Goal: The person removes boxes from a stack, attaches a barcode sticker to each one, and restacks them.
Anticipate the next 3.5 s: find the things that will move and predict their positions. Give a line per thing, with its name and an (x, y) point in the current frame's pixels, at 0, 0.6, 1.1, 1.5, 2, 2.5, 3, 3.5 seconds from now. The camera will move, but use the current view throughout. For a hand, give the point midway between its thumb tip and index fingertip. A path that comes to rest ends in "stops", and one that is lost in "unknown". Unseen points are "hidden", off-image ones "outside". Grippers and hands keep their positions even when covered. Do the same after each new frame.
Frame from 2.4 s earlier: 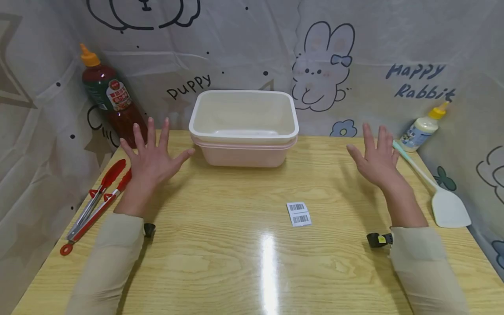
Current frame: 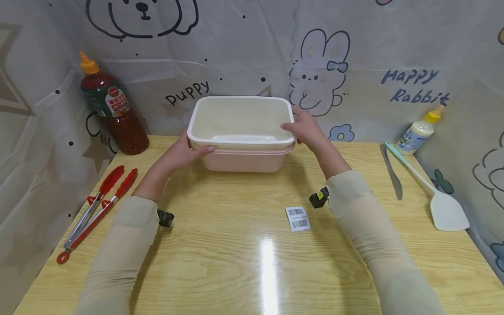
white plastic box: (242, 123) (241, 122) (241, 121) (241, 119) (240, 116) (241, 113) (243, 106) (248, 98)
right hand: (284, 118) (290, 115) (291, 113) (290, 109) (291, 103) (292, 98) (297, 86) (304, 74)

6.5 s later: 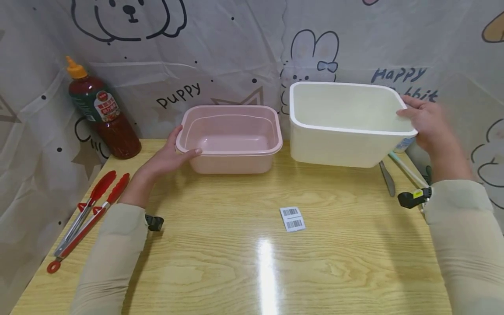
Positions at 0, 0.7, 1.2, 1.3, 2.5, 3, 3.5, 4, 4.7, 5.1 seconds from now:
white plastic box: (349, 123) (335, 135) stops
barcode sticker backing sheet: (293, 219) (293, 219) (293, 219) (293, 219) (293, 219) (293, 219) (293, 219) (293, 219) (291, 216) (288, 207)
right hand: (393, 105) (375, 116) (374, 119) (374, 119) (384, 118) (388, 109) (356, 134) (313, 175) (288, 213) (285, 207)

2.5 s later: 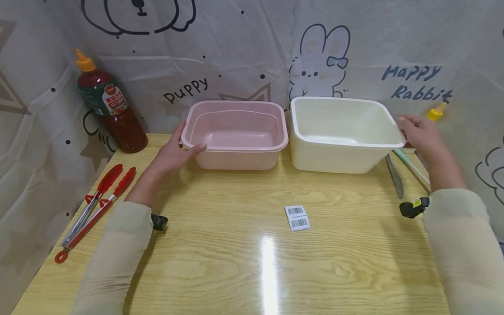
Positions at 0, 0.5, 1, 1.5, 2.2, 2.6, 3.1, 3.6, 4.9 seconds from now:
barcode sticker backing sheet: (298, 218) (298, 218) (298, 218) (298, 218) (296, 215) (294, 206) (278, 190) (268, 183) (264, 186)
left hand: (197, 131) (193, 127) (208, 132) (245, 163) unknown
right hand: (395, 117) (400, 108) (366, 133) (320, 174) (293, 212) (291, 206) (274, 193) (267, 191) (266, 177)

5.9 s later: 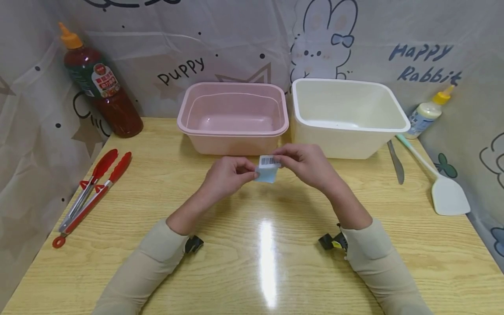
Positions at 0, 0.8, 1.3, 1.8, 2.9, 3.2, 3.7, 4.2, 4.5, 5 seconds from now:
barcode sticker backing sheet: (266, 175) (263, 195) stops
white barcode sticker: (269, 161) (269, 159) (264, 158) (258, 156) (244, 152) (241, 150) (237, 149) (235, 147) stops
left hand: (257, 174) (258, 178) (256, 159) (253, 159) (237, 153) (234, 151) (232, 148) stops
right hand: (272, 158) (272, 156) (268, 156) (262, 155) (252, 153) (248, 151) (247, 151) stops

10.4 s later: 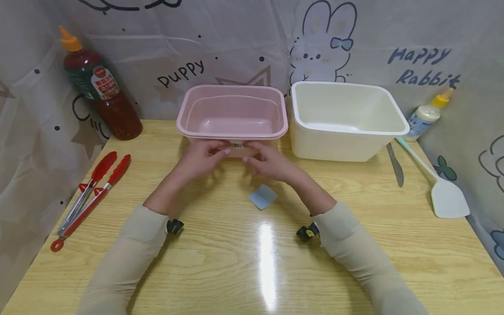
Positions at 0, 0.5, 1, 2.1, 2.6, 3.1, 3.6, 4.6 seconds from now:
barcode sticker backing sheet: (263, 197) (263, 197) (263, 197) (263, 197) (264, 198) (277, 176) (284, 170) (274, 172)
left hand: (231, 150) (235, 150) (240, 156) (258, 163) (269, 160) (265, 159) (276, 170) (273, 169)
right hand: (242, 153) (238, 153) (261, 160) (269, 183) (268, 187) (283, 169) (286, 165) (279, 166)

